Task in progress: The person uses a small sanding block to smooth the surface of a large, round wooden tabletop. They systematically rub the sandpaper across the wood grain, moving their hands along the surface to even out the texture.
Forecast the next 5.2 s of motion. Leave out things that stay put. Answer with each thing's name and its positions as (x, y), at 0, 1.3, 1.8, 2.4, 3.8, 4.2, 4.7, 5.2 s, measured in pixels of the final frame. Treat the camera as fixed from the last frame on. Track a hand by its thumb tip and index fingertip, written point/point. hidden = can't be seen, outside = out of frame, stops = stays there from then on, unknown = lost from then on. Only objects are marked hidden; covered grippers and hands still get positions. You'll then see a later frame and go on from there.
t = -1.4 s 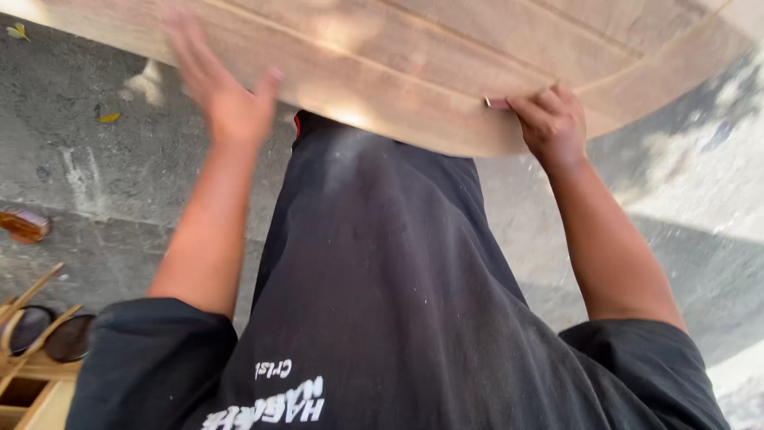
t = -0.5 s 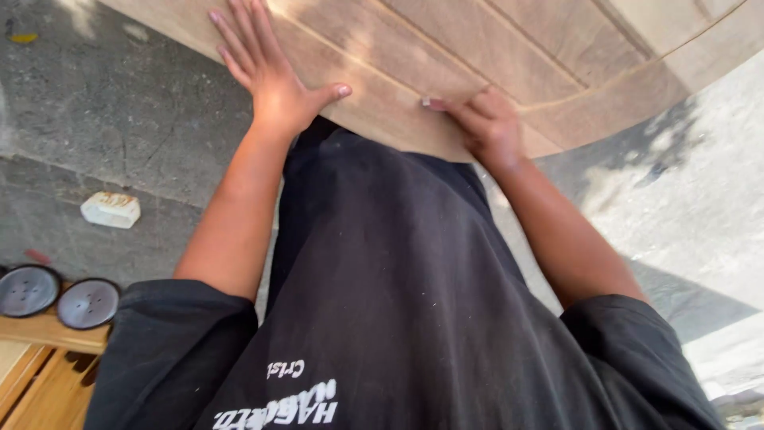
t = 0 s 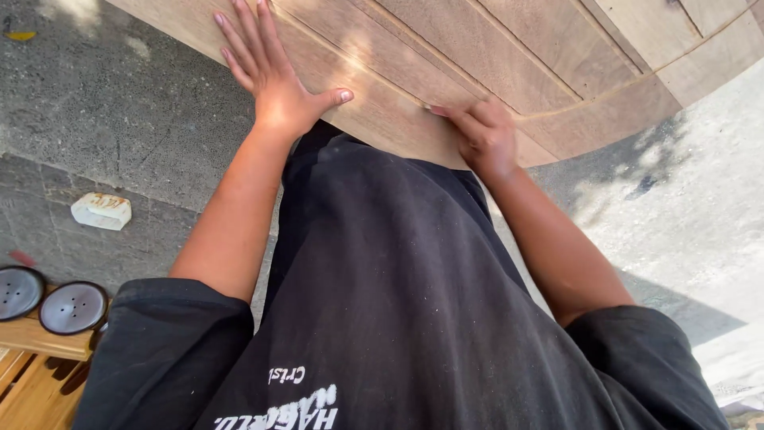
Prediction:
small reddish-brown sanding block: (436, 110) (425, 108) (448, 111) (441, 112) (481, 120) (474, 121) (460, 117) (464, 115)
left hand: (354, 91)/(259, 6) (352, 92)/(258, 17) (348, 90)/(258, 10) (353, 89)/(261, 12) (349, 90)/(243, 5) (343, 91)/(252, 12) stops
right hand: (451, 112)/(438, 106) (440, 114)/(429, 109) (463, 115)/(461, 111) (453, 114)/(450, 111) (494, 117)/(491, 120) (489, 116)/(485, 119) (467, 115)/(469, 114) (470, 112)/(468, 109)

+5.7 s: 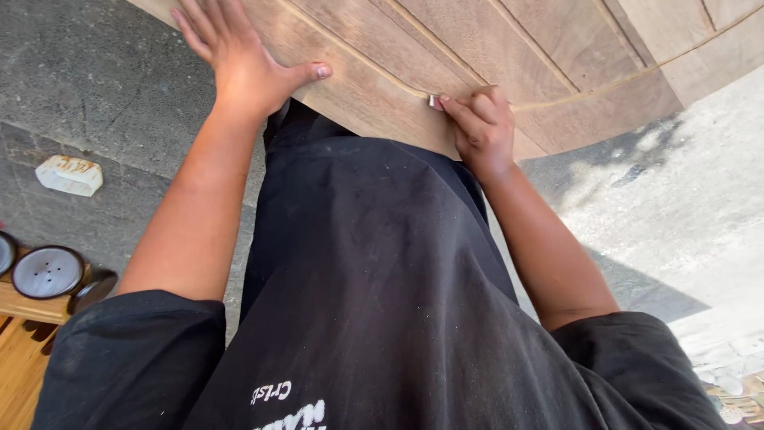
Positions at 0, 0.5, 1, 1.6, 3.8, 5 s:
small reddish-brown sanding block: (438, 103) (463, 103) (449, 96) (472, 110) (477, 114) (465, 113)
right hand: (445, 103)/(442, 97) (471, 100)/(466, 97) (453, 92)/(451, 93) (475, 106)/(479, 105) (470, 105)/(478, 102) (462, 103)/(469, 103)

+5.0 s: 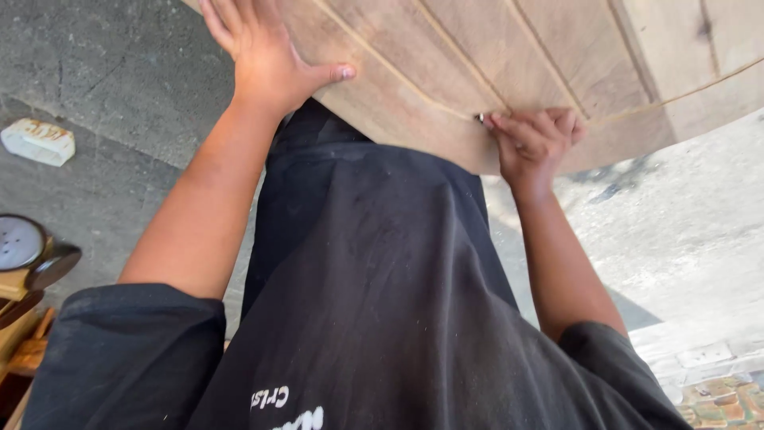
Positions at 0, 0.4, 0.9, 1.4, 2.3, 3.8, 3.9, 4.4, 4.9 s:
small reddish-brown sanding block: (487, 119) (488, 117) (465, 104) (490, 117) (464, 101) (423, 68) (411, 59) (447, 101) (437, 90)
left hand: (358, 63)/outside (358, 62)/outside (356, 62)/outside (364, 64)/outside (363, 61)/outside (372, 64)/outside (375, 65)/outside outside outside
right hand: (485, 109)/(492, 109) (486, 111)/(493, 110) (463, 98)/(469, 97) (488, 109)/(495, 109) (456, 94)/(463, 93) (423, 69)/(429, 68) (417, 58)/(420, 51) (452, 108)/(452, 100) (443, 94)/(443, 92)

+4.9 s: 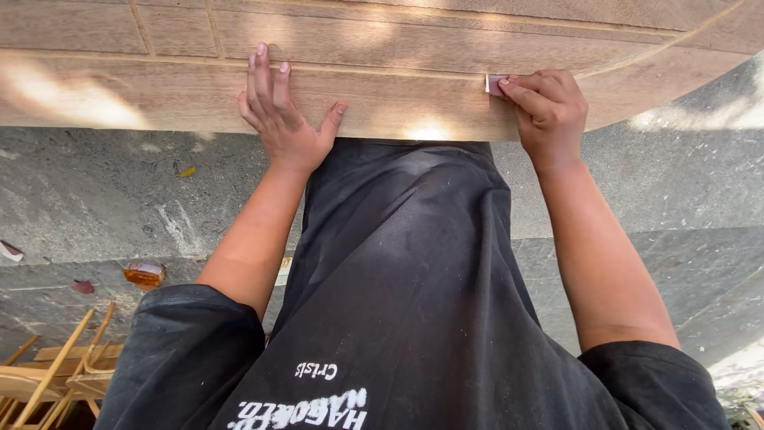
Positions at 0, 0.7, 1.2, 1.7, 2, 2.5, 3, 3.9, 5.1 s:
small reddish-brown sanding block: (497, 85) (341, 78) (390, 84) (430, 79) (573, 88) (690, 109) (624, 123) (610, 104) (476, 94)
left hand: (348, 97)/(286, 66) (357, 102)/(287, 75) (362, 101)/(287, 74) (361, 100)/(291, 67) (362, 100)/(295, 65) (369, 94)/(317, 51) (434, 85)/(435, 75) (371, 163)/(358, 148) (367, 92)/(341, 81)
right hand: (504, 84)/(503, 83) (368, 91)/(347, 80) (406, 87)/(391, 77) (442, 84)/(440, 74) (584, 84)/(576, 80) (674, 113)/(688, 103) (641, 122)/(654, 118) (622, 94)/(633, 85) (477, 96)/(474, 89)

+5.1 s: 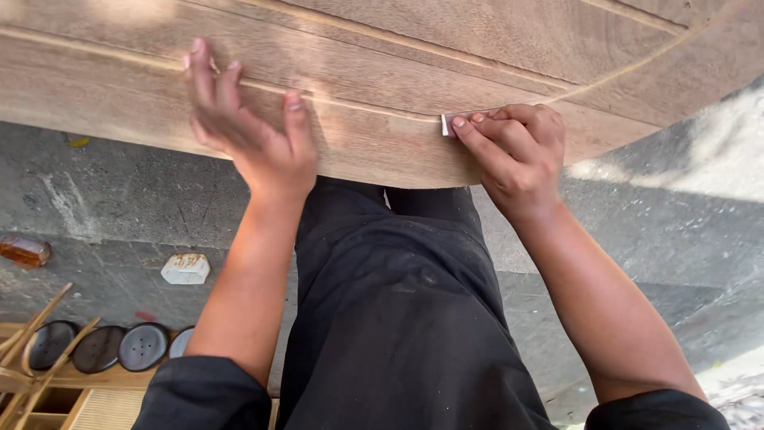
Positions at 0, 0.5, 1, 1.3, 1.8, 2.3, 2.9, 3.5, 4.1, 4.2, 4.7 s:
small reddish-brown sanding block: (458, 124) (445, 133) (431, 143) (454, 146) (458, 230) (449, 245) (439, 213) (407, 159) (376, 146) (367, 157) (339, 168)
left hand: (290, 89)/(244, 64) (307, 80)/(249, 54) (306, 85)/(244, 62) (309, 90)/(246, 72) (350, 184)/(360, 163) (43, 301)/(95, 319) outside outside (273, 167)/(137, 121) (276, 175)/(144, 124) (289, 169)/(155, 129)
right hand: (460, 127)/(457, 117) (450, 136)/(446, 126) (439, 146)/(434, 137) (462, 145)/(462, 141) (460, 219)/(474, 198) (448, 236)/(468, 223) (430, 200)/(446, 177) (404, 157)/(402, 127) (387, 149)/(371, 142) (385, 164)/(362, 158) (356, 160)/(344, 161)

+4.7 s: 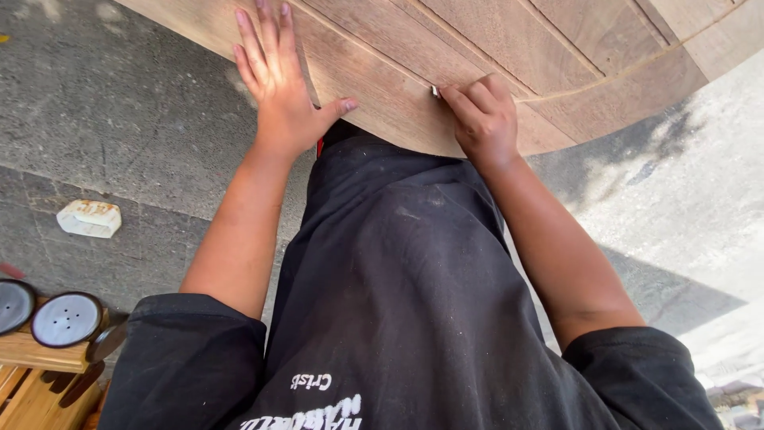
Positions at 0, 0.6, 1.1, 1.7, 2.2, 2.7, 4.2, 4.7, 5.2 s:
small reddish-brown sanding block: (439, 92) (452, 94) (455, 96) (456, 99) (462, 100) (463, 99) (503, 103) (500, 101) (488, 100)
left hand: (365, 97)/(287, 11) (365, 100)/(299, 22) (364, 102)/(309, 29) (364, 100)/(312, 32) (359, 100)/(307, 34) (356, 99)/(307, 35) (373, 92)/(305, 23) (368, 92)/(299, 21) (371, 94)/(298, 19)
right hand: (457, 88)/(447, 87) (457, 95)/(450, 90) (460, 96)/(454, 94) (462, 97)/(456, 95) (468, 99)/(459, 97) (470, 100)/(460, 95) (506, 98)/(499, 96) (506, 94)/(503, 93) (495, 96)/(495, 93)

